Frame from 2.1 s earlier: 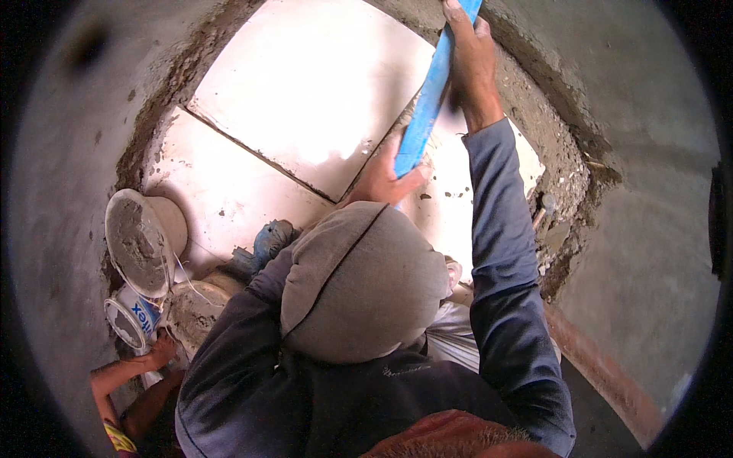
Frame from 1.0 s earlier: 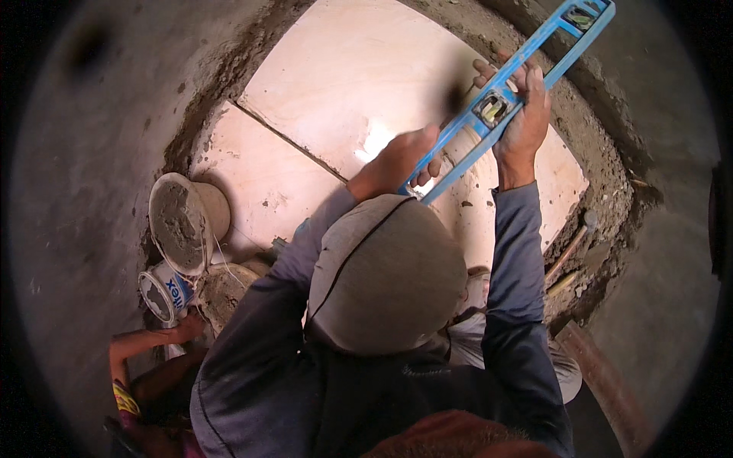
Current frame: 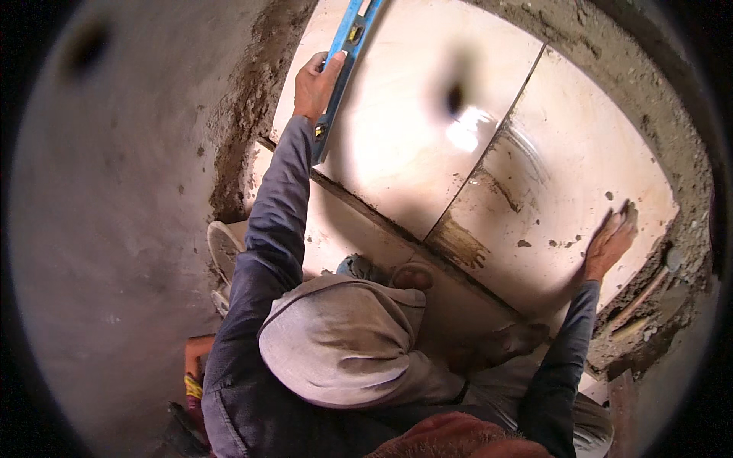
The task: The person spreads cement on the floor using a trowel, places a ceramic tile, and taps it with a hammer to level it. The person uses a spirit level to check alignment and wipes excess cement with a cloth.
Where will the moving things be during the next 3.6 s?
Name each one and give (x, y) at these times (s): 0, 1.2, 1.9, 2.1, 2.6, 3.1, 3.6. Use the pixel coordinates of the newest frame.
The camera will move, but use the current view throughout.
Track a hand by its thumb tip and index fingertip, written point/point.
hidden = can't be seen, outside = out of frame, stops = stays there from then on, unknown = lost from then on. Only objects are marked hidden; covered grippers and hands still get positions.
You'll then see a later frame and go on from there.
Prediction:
blue spirit level: (354, 37) (333, 61) (341, 61) (344, 59) (269, 127) (297, 242) (261, 196)
rubber mallet with wooden handle: (649, 289) (649, 289) (649, 289) (649, 289) (649, 289) (656, 279) (688, 189)
left hand: (340, 55)/(341, 66) (324, 71)/(332, 85) (325, 74)/(334, 85) (328, 71)/(336, 83) (277, 178)/(280, 185) (318, 262)/(308, 253) (374, 77)/(331, 49)
right hand: (616, 214)/(630, 203) (619, 216)/(632, 207) (619, 216)/(630, 207) (618, 215)/(630, 207) (616, 215)/(627, 206) (649, 279)/(648, 288) (662, 213)/(664, 209)

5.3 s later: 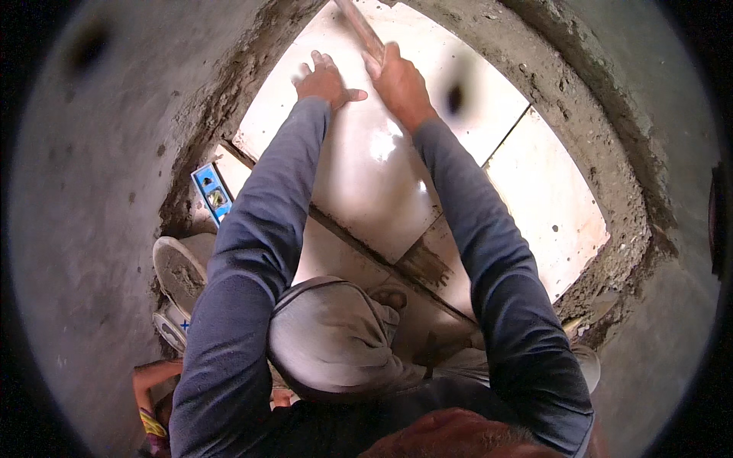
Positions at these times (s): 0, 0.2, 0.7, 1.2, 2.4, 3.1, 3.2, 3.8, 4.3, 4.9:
rubber mallet with wooden handle: (357, 23) (366, 25) (359, 9) (361, 30) (414, 68) (452, 84) (459, 62) (462, 182) (406, 125) (359, 118)
left hand: (366, 99)/(323, 57) (365, 96)/(322, 55) (365, 94)/(323, 54) (365, 93)/(325, 57) (361, 92)/(321, 52) (358, 90)/(319, 49) (356, 88)/(318, 50) (329, 130)/(306, 89) (327, 151)/(305, 101) (333, 160)/(305, 104)
right hand: (363, 51)/(384, 57) (366, 50)/(386, 55) (358, 43)/(381, 40) (364, 53)/(384, 58) (411, 91)/(428, 97) (444, 111)/(460, 120) (452, 109)/(469, 111) (458, 152)/(472, 141) (408, 157)/(427, 150) (377, 157)/(396, 153)

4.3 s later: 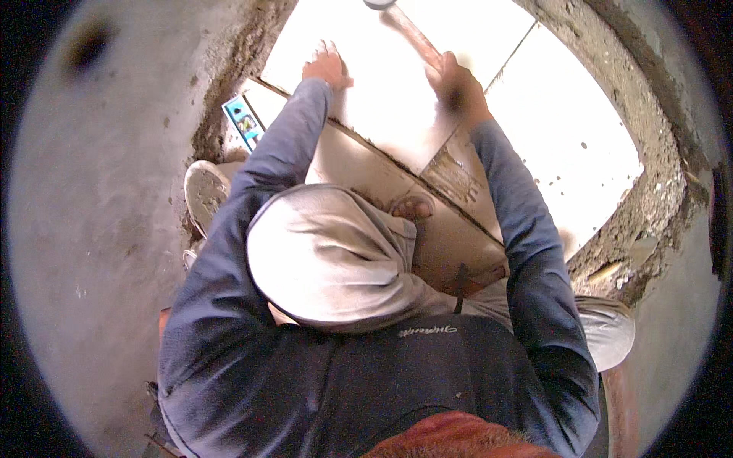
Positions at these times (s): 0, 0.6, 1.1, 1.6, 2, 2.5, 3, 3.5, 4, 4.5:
blue spirit level: (249, 128) (249, 128) (249, 128) (249, 128) (249, 128) (249, 128) (249, 128) (249, 128) (287, 190) outside
rubber mallet with wooden handle: (410, 32) (368, 33) outside outside outside outside outside (606, 111) (655, 170) (652, 183)
left hand: (351, 82)/(326, 41) (356, 88)/(326, 43) (358, 88)/(328, 43) (362, 89)/(331, 44) (362, 88)/(331, 44) (361, 86)/(330, 43) (361, 86)/(331, 43) (374, 155)/(374, 147) (288, 160)/(280, 170) (349, 2)/(327, 11)
right hand: (419, 63)/(438, 60) (389, 65)/(409, 64) (337, 9)/(356, 2) (341, 13)/(359, 8) outside (376, 15)/(394, 12) (384, 8)/(406, 9) (614, 167)/(616, 162) (641, 231)/(631, 229) (641, 237)/(629, 242)

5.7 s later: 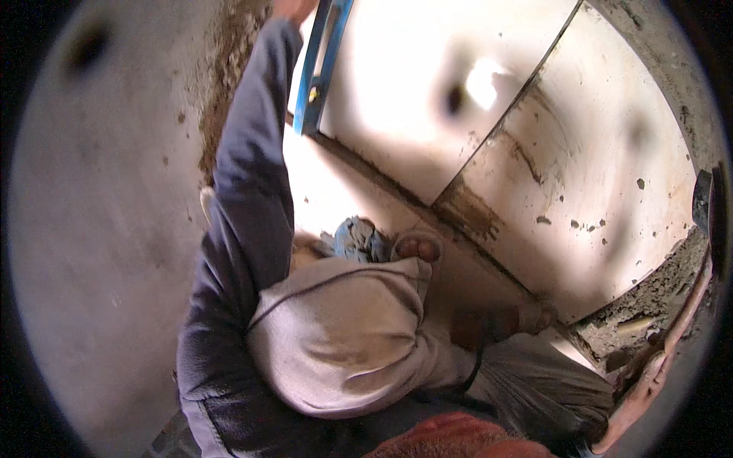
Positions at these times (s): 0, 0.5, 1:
blue spirit level: (330, 23) outside outside
left hand: outside (317, 8)/(321, 19) (317, 11)/(319, 21)
right hand: (661, 357)/(665, 341) (677, 349)/(665, 342) unknown

